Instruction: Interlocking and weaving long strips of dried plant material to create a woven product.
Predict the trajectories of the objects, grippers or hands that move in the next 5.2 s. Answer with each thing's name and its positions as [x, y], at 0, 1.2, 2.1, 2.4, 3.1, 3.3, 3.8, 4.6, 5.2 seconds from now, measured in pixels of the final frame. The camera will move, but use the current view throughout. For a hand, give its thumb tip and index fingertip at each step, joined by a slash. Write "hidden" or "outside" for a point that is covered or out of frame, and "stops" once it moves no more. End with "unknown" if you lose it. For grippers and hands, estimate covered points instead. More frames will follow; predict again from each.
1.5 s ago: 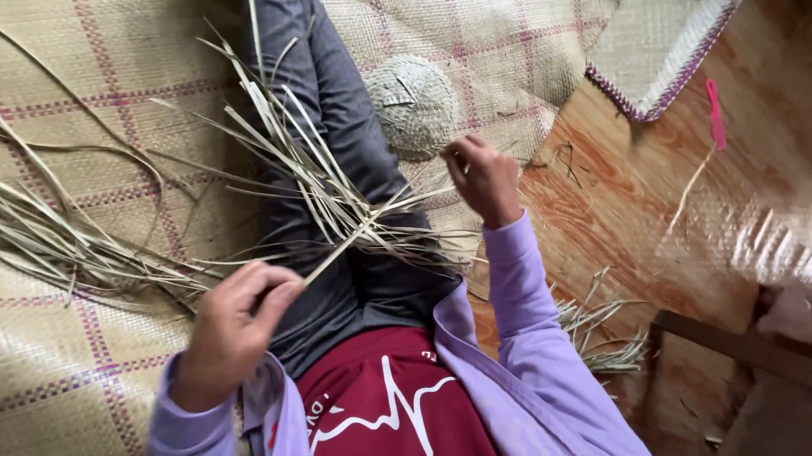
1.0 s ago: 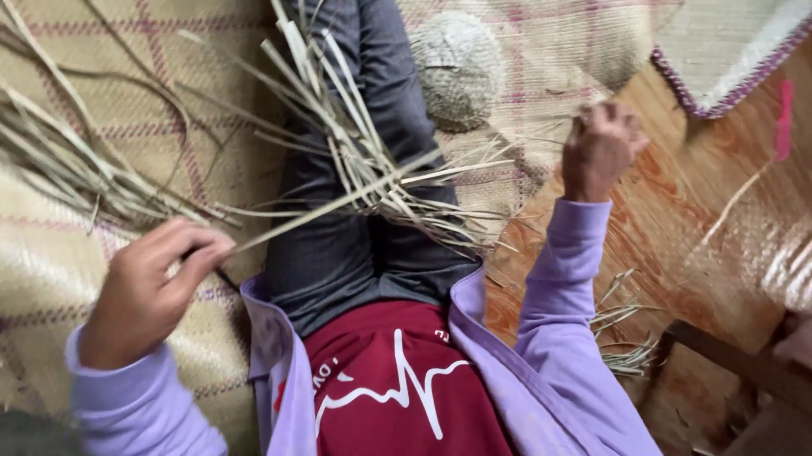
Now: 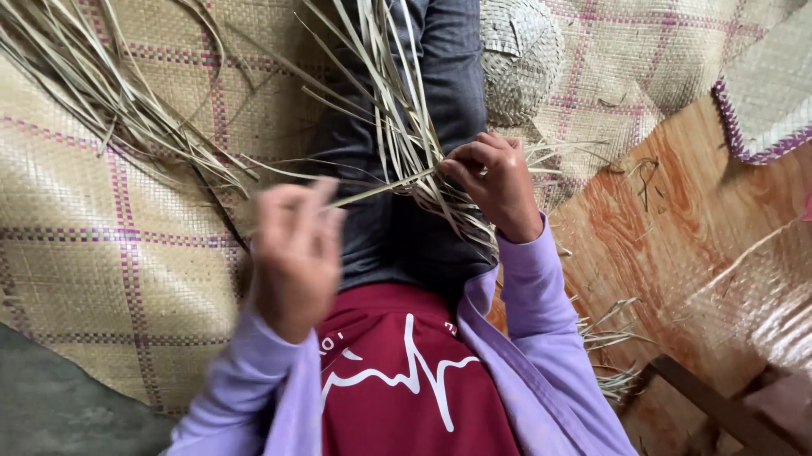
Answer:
left hand: [330, 204]/[327, 177] [406, 179]/[416, 176] [410, 177]/[417, 179] [408, 178]/[416, 170] [393, 165]/[401, 146] [349, 151]/[345, 123] [411, 181]/[413, 175] stops
right hand: [438, 166]/[449, 164] [434, 169]/[441, 168] [419, 189]/[423, 179] [429, 182]/[431, 178] [435, 182]/[430, 172] [433, 184]/[433, 173] [420, 191]/[415, 192] [432, 190]/[433, 188] [662, 265]/[580, 252]

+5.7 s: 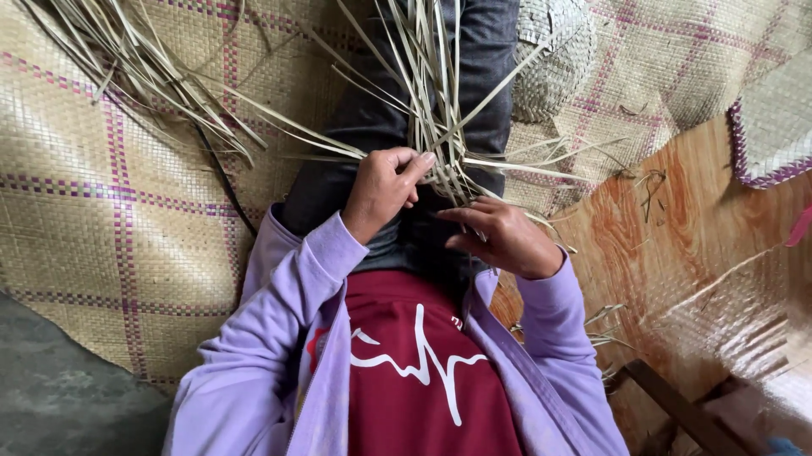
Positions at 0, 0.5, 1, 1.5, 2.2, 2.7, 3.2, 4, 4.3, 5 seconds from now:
left hand: [427, 157]/[427, 171] [330, 196]/[347, 195] [448, 195]/[441, 195] [433, 168]/[430, 164] [431, 167]/[428, 169] [418, 168]/[416, 170] [421, 171]/[424, 172] [429, 170]/[436, 169] [433, 171]/[435, 172] [438, 171]/[436, 175]
right hand: [449, 245]/[447, 217] [457, 228]/[456, 220] [469, 194]/[473, 189] [461, 158]/[475, 159] [474, 152]/[484, 154] [602, 128]/[613, 126] [432, 169]/[433, 164] [443, 169]/[440, 165] [436, 156]/[443, 161] [454, 182]/[446, 180]

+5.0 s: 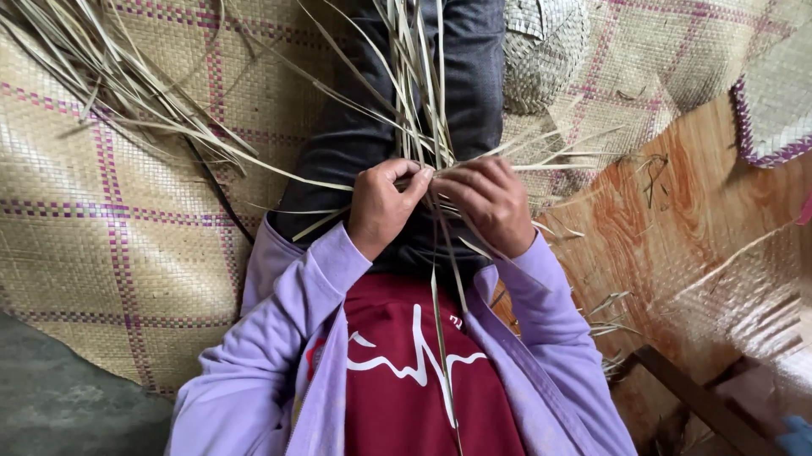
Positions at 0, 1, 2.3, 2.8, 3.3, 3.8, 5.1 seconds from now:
left hand: [428, 173]/[427, 176] [430, 176]/[430, 177] [430, 172]/[429, 181] [432, 173]/[430, 182] [432, 176]/[431, 180] [438, 176]/[429, 185] [438, 186]/[431, 188]
right hand: [443, 185]/[435, 182] [439, 152]/[451, 151] [435, 153]/[437, 149] [436, 157]/[436, 154] [448, 177]/[451, 177] [445, 214]/[443, 213] [457, 180]/[450, 183]

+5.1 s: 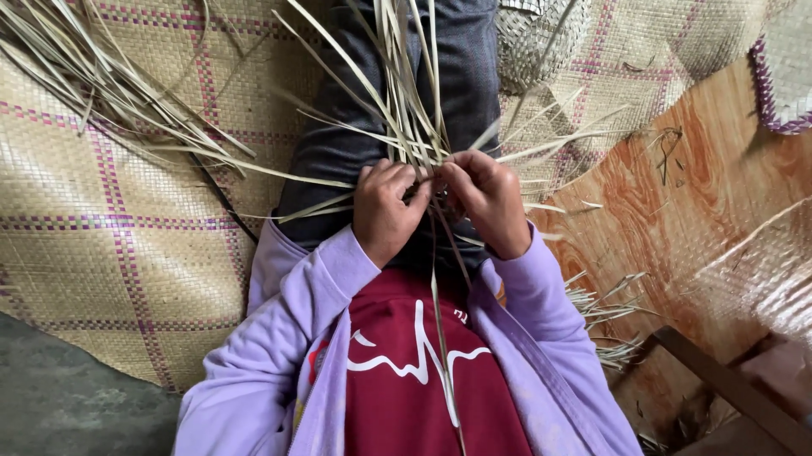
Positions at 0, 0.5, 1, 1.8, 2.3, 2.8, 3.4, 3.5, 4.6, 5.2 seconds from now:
partly woven bundle of dried plant strips: [429, 165] [428, 164] [427, 167] [429, 161] [421, 174] [419, 178] [426, 166] [425, 166] [420, 171] [418, 165]
left hand: [431, 178]/[423, 181] [431, 178]/[419, 183] [432, 178]/[422, 182] [426, 169]/[419, 170] [413, 154]/[410, 148] [300, 109]/[272, 106] [399, 171]/[399, 172] [399, 171]/[399, 171] [382, 197]/[377, 198] [400, 182]/[390, 182]
right hand: [448, 171]/[441, 175] [445, 168]/[457, 158] [434, 189]/[441, 196] [745, 289]/[737, 292] [423, 221]/[420, 210] [438, 207]/[429, 201] [522, 231]/[520, 229] [532, 240]/[531, 237] [420, 190]/[421, 188] [418, 179]/[422, 176]

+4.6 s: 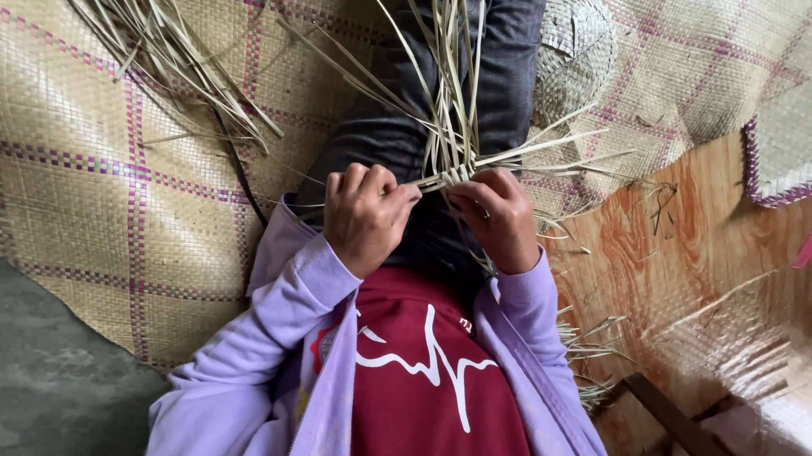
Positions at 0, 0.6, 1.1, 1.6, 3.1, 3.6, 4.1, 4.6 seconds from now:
partly woven bundle of dried plant strips: [454, 172] [452, 167] [465, 168] [469, 168] [454, 158] [450, 160] [453, 161] [456, 155]
left hand: [411, 192]/[407, 191] [429, 181]/[419, 179] [445, 173]/[441, 168] [446, 170]/[445, 168] [452, 171]/[436, 185] [439, 178]/[432, 176] [435, 171]/[437, 168] [438, 162]/[442, 159]
right hand: [452, 191]/[454, 188] [450, 180]/[456, 178] [448, 198]/[467, 192] [466, 197]/[472, 201] [440, 167]/[439, 160] [449, 164]/[455, 160] [462, 189]/[470, 188] [477, 151]/[487, 150]

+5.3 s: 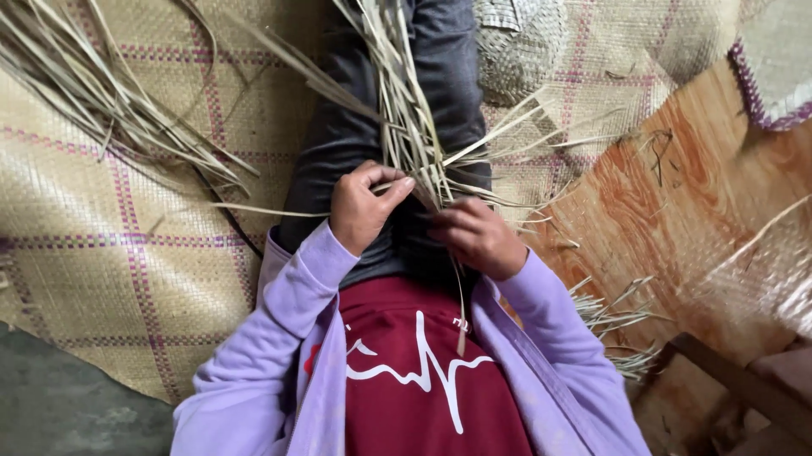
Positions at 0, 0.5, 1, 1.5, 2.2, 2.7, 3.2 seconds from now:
partly woven bundle of dried plant strips: [428, 175] [418, 179] [409, 188] [405, 191] [420, 187] [419, 188] [426, 177]
left hand: [410, 184]/[404, 179] [397, 208]/[369, 195] [414, 203]/[386, 195] [406, 202]/[392, 191] [390, 233]/[372, 214] [452, 118]/[440, 106] outside
right hand: [441, 233]/[435, 233] [505, 272]/[494, 265] [439, 226]/[430, 221] [446, 200]/[440, 182] [438, 214]/[457, 175] [451, 213]/[450, 181] [463, 199]/[469, 165]

